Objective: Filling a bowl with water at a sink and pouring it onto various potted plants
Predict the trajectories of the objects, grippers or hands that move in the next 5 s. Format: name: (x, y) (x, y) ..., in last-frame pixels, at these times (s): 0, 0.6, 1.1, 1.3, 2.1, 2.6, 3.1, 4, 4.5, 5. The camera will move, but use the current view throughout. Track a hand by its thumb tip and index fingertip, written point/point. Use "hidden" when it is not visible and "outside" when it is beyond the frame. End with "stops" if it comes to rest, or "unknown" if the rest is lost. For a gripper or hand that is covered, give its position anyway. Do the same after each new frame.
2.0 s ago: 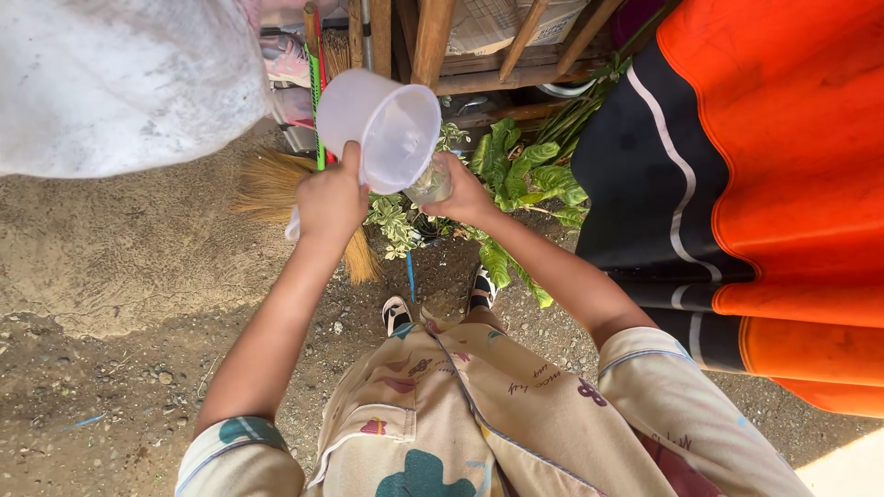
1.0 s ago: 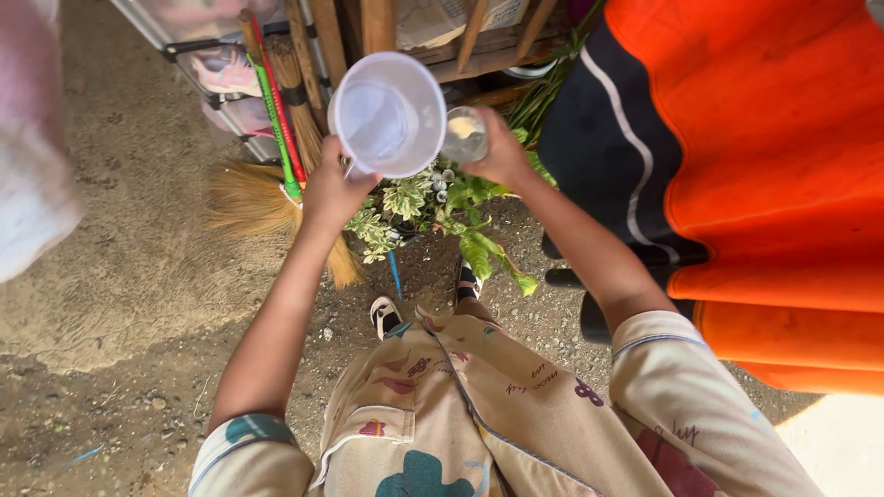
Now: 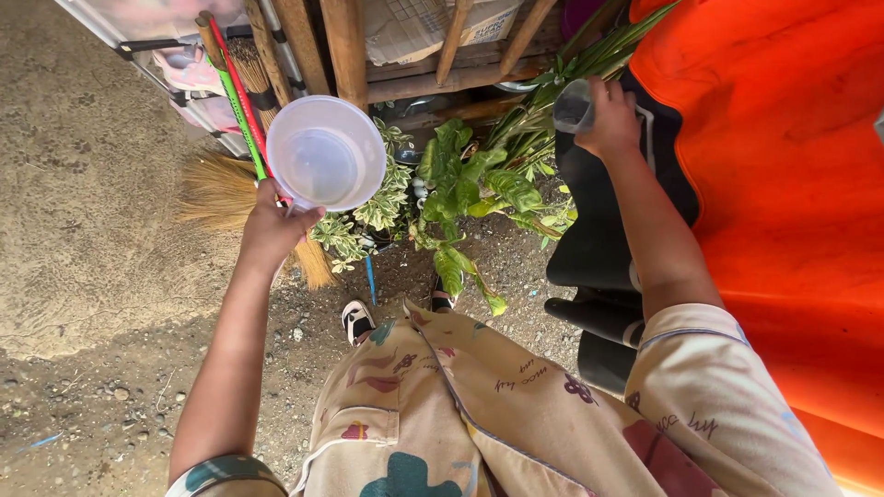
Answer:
translucent plastic water dipper: (325, 155) (316, 170) (288, 183) (275, 188) (302, 133) (355, 132) (307, 140) (237, 206) (184, 230) (180, 231)
small clear plastic cup: (576, 108) (536, 113) (441, 142) (416, 154) (352, 199) (374, 195) (460, 181) (483, 208) (393, 184) (406, 196)
left hand: (322, 214)/(290, 193) (312, 225)/(279, 209) (286, 240)/(251, 225) (274, 245)/(240, 231) (281, 213)/(274, 190) (297, 202)/(309, 195) (303, 210)/(280, 195) (249, 270)/(219, 254) (207, 294)/(171, 279) (206, 294)/(169, 282)
right hand: (580, 141)/(588, 80) (543, 149)/(544, 80) (460, 172)/(437, 111) (437, 175)/(400, 128) (343, 229)/(354, 167) (362, 215)/(383, 155) (443, 202)/(478, 156) (465, 226)/(499, 185) (386, 214)/(409, 158) (405, 228)/(412, 165)

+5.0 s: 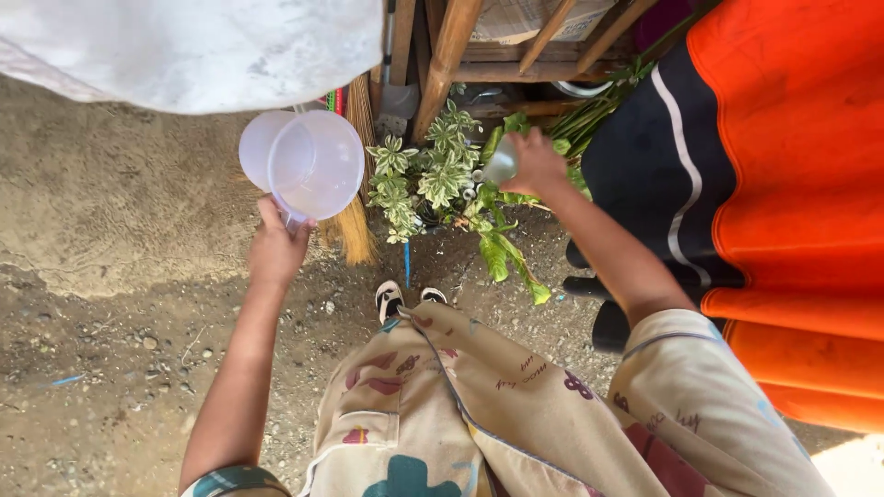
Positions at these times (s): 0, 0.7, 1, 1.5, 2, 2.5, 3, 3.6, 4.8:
translucent plastic water dipper: (304, 163) (312, 207) (251, 276) (59, 340) outside outside outside outside outside
small clear plastic cup: (501, 164) (510, 167) (550, 166) (274, 212) outside outside outside outside outside
left hand: (315, 226)/(284, 210) (317, 258)/(284, 245) (273, 314)/(238, 320) (92, 391)/(60, 401) outside outside outside outside outside
right hand: (497, 194)/(511, 137) (521, 187)/(511, 138) (519, 176)/(519, 128) (285, 235)/(260, 189) outside outside outside outside outside

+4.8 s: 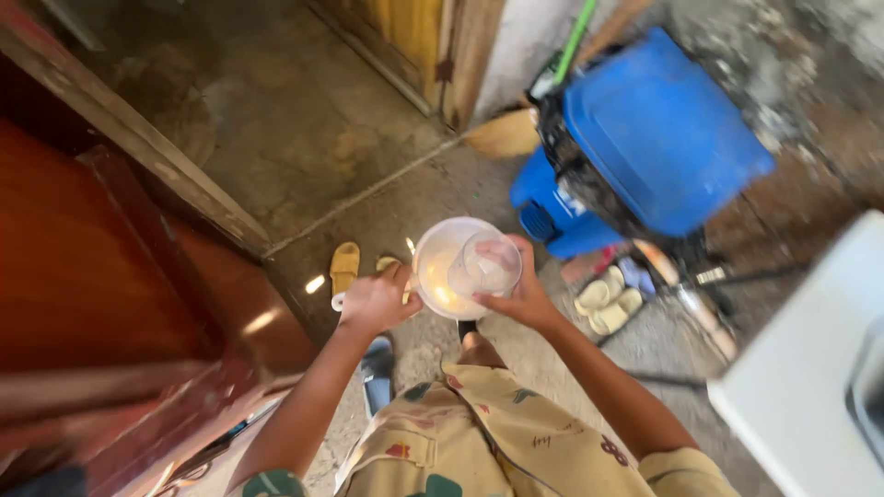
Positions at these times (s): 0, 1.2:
translucent plastic water dipper: (460, 268) outside
small clear plastic cup: (488, 266) outside
left hand: (412, 302)/(406, 278) outside
right hand: (475, 302)/(505, 240) outside

